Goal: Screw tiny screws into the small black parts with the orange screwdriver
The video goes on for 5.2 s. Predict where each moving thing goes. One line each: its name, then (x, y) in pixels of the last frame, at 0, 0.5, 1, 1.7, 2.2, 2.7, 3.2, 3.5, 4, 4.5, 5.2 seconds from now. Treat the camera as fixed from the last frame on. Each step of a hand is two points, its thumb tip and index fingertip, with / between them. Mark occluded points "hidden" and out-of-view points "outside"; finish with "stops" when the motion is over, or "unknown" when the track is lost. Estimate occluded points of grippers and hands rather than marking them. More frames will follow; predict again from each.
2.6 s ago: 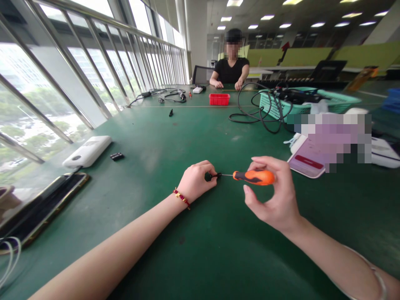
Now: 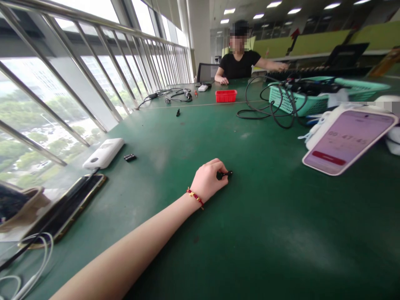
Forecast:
orange and black screwdriver: hidden hidden (308, 189) (265, 191) (262, 192) (263, 194) (262, 193) (262, 192) (262, 193) (261, 193) (254, 195)

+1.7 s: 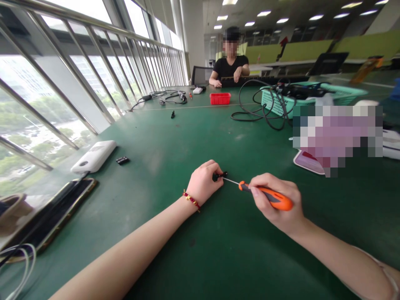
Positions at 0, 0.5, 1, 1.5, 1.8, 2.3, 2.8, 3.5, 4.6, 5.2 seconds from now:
orange and black screwdriver: (259, 191) (256, 192) (257, 194) (256, 193) (256, 193) (256, 193) (255, 193) (249, 196) (266, 193) (239, 176)
right hand: (252, 189)/(252, 194) (249, 192)/(250, 195) (250, 191)/(251, 196) (248, 191)/(250, 196) (249, 192)/(250, 196) (245, 194)/(247, 178) (245, 194)/(244, 183) (240, 197)/(248, 167) (254, 190)/(251, 192) (233, 180)/(231, 177)

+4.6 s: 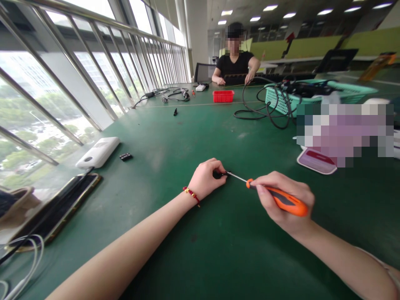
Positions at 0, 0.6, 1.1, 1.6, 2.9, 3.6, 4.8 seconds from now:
orange and black screwdriver: (269, 191) (242, 174) (244, 172) (243, 170) (243, 172) (277, 186) (271, 191)
small black plastic part: (224, 173) (229, 176) (230, 174) (230, 175) (230, 176) (231, 178) (232, 179)
left hand: (224, 177)/(225, 177) (228, 179)/(230, 179) (229, 178)/(229, 175) (227, 177)/(225, 178) (230, 177)/(230, 177) (230, 181)/(232, 180) (230, 182)/(233, 182)
right hand: (257, 188)/(254, 190) (235, 178)/(233, 175) (237, 176)/(235, 175) (237, 176)/(233, 172) (237, 178)/(234, 177) (264, 180)/(273, 188) (252, 187)/(255, 175)

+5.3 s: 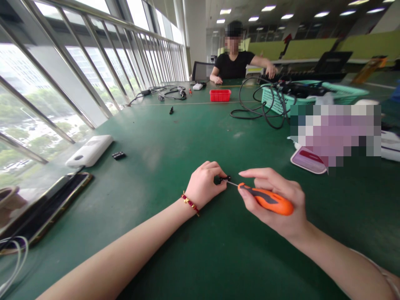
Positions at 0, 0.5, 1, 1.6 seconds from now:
orange and black screwdriver: (260, 195) (261, 195) (261, 194) (255, 178)
right hand: (242, 192)/(242, 179) (246, 189)/(245, 173) (247, 191)/(246, 171) (247, 189)/(261, 155)

